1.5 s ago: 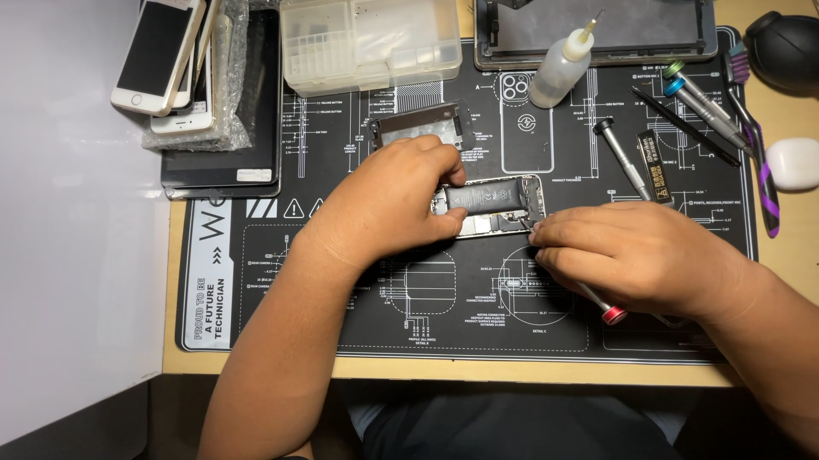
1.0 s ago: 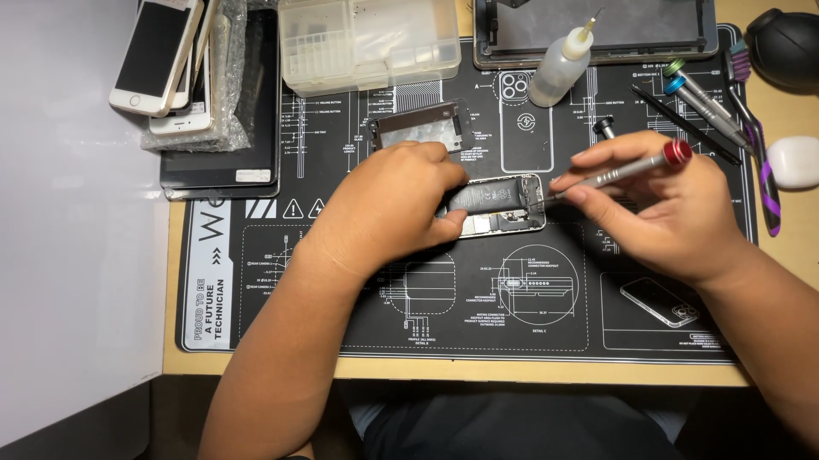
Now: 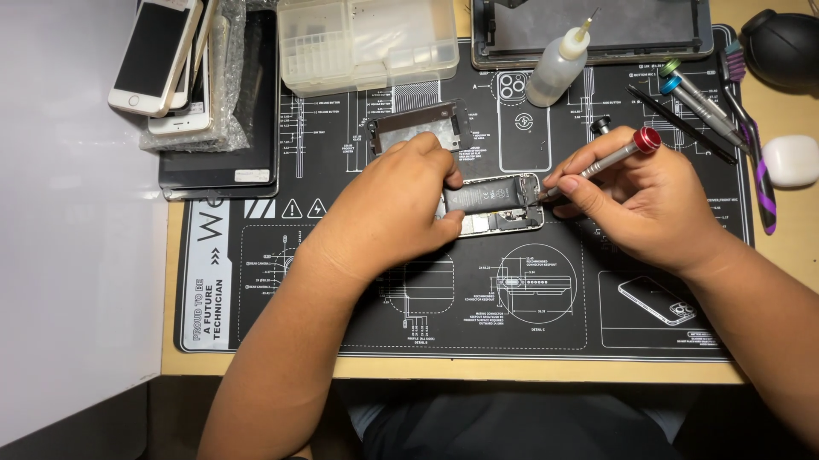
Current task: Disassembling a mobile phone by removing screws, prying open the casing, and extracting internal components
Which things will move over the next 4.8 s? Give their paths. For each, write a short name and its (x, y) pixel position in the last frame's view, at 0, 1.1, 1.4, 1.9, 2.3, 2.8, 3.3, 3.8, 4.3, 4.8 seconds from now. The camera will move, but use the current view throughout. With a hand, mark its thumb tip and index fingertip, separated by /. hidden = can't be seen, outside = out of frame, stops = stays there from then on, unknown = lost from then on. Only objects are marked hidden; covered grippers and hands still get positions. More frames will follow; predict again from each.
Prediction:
red-capped precision screwdriver: (599, 166) (603, 171) (614, 168) (620, 173) (557, 233) (517, 201) (503, 212) (500, 211) (501, 212) (505, 207)
left hand: (461, 218)/(454, 186) (453, 217)/(455, 186) (473, 193)/(462, 198) stops
right hand: (565, 184)/(568, 176) (570, 189)/(578, 175) (577, 185)/(587, 168) (584, 188)/(588, 172) (556, 238)/(539, 223) (531, 209)/(532, 208) (531, 208)/(534, 209) (527, 205)/(518, 199) (540, 205)/(515, 199) (532, 203)/(520, 201)

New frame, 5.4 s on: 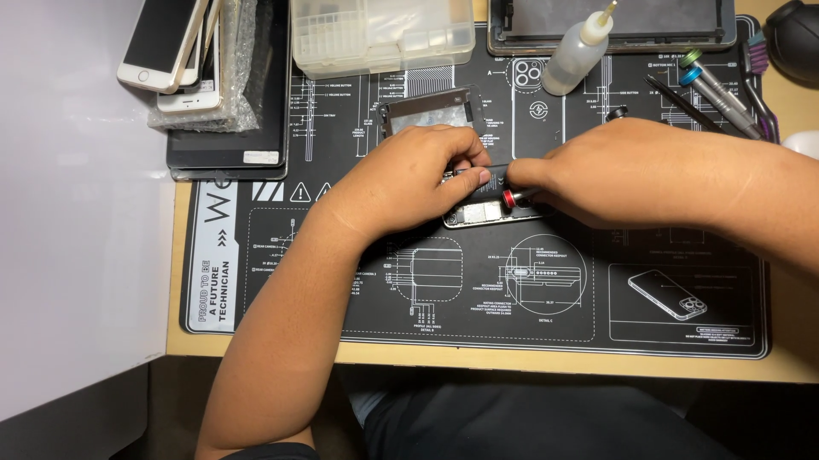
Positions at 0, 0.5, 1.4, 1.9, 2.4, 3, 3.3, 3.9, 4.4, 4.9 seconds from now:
red-capped precision screwdriver: (522, 194) (564, 161) (584, 188) (572, 196) (570, 195) (592, 129) (607, 103) (584, 97) (596, 102) (588, 119)
black phone battery: (491, 181) (499, 174) (489, 155) (491, 158) (488, 156) (481, 147) stops
left hand: (484, 175)/(478, 179) (479, 167)/(475, 172) (465, 150)/(461, 151) (468, 152)/(462, 156) (464, 150)/(461, 151) (457, 141)/(454, 142) stops
right hand: (560, 194)/(530, 191) (580, 182)/(574, 160) (569, 206)/(565, 199) (569, 211)/(568, 197) (560, 214)/(558, 203) (591, 150)/(610, 150) (588, 126)/(611, 139) (557, 115)/(584, 129) (574, 114)/(586, 131) (578, 127)/(563, 114)

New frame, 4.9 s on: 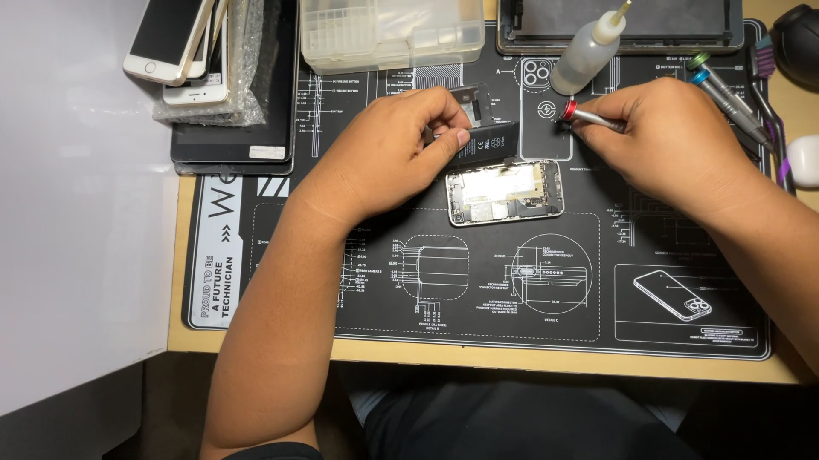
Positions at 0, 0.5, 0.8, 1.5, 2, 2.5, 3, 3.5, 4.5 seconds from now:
red-capped precision screwdriver: (595, 119) (620, 110) (648, 118) (643, 157) (641, 163) (633, 166) (629, 168) (623, 170) (758, 130)
black phone battery: (482, 143) (478, 127) (464, 109) (399, 60) (366, 66) (347, 123) (339, 128) stops
left hand: (461, 137)/(458, 139) (449, 113)/(446, 124) (438, 99)/(441, 103) (356, 56)/(380, 44) (323, 50)/(336, 42) (308, 89)/(318, 92) (326, 102)/(332, 70) (346, 115)/(324, 90) (488, 229)/(489, 165)
right hand: (585, 127)/(569, 113) (595, 120)/(587, 119) (618, 118)/(618, 132) (624, 148)/(621, 148) (621, 152)/(616, 154) (615, 155)/(611, 155) (615, 154)/(610, 156) (614, 159)/(606, 159) (726, 139)/(751, 83)

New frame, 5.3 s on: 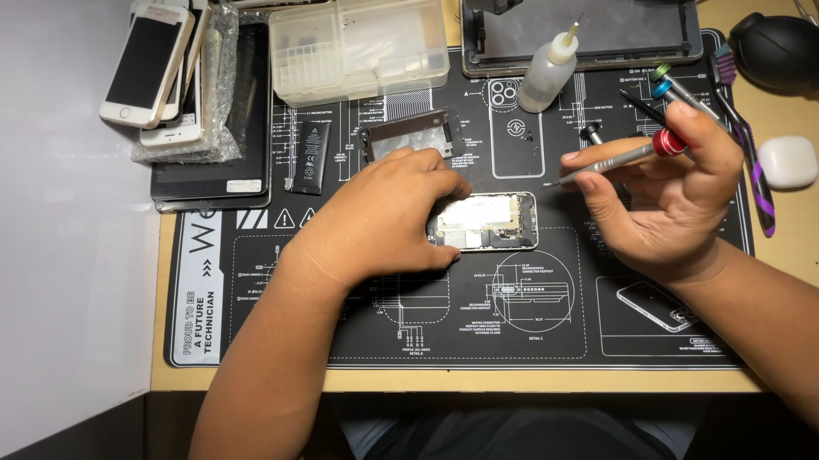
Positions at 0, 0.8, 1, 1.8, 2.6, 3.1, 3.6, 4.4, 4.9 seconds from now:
red-capped precision screwdriver: (617, 161) (571, 169) (569, 170) (545, 178) (558, 174) (561, 170) stops
right hand: (586, 177)/(677, 117) (554, 191)/(601, 130) (551, 194)/(594, 139) (545, 199)/(553, 154) (554, 191)/(576, 146) (547, 191)/(578, 142) (543, 197)/(584, 141) (540, 197)/(584, 141) (548, 192)/(585, 138)

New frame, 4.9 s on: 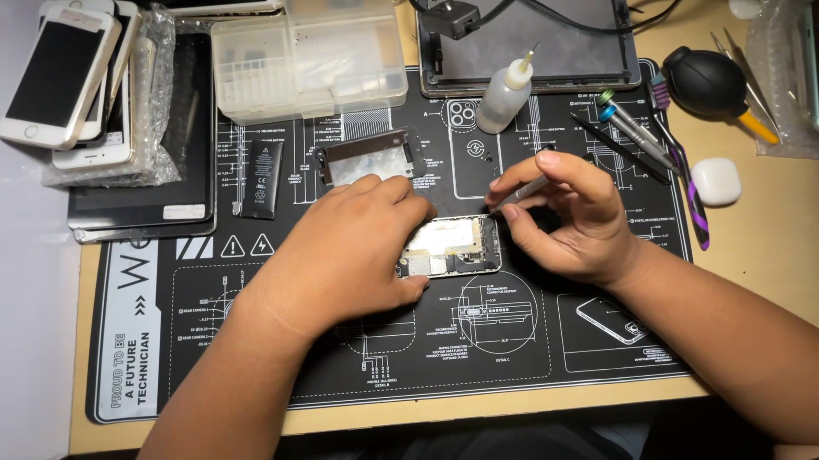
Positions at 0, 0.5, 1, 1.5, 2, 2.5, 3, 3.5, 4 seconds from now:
right hand: (509, 214)/(544, 164) (511, 208)/(546, 154) (516, 212)/(550, 159) (516, 210)/(559, 149) (516, 206)/(559, 151) (507, 221)/(555, 164) (509, 218)/(559, 158) (508, 222)/(556, 162) (508, 218)/(560, 154)

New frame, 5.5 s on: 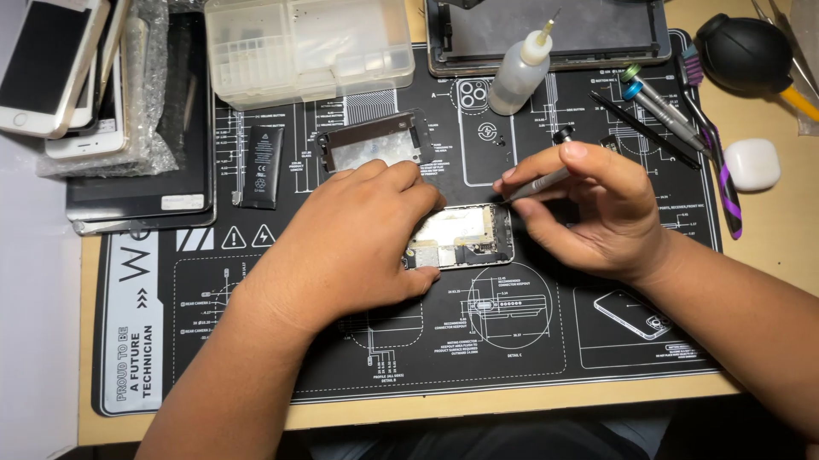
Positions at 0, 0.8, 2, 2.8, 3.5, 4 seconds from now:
red-capped precision screwdriver: (540, 184) (554, 175) (535, 186) (541, 192) (590, 211) (557, 216)
left hand: (436, 277)/(431, 212) (436, 274)/(432, 209) (434, 275)/(430, 215) (434, 276)/(423, 218) (433, 271)/(425, 219) (428, 262)/(420, 214)
right hand: (521, 209)/(571, 153) (536, 195)/(595, 135) (504, 185)/(494, 169) (511, 193)/(497, 177) (533, 202)/(536, 189) (536, 246)/(540, 256)

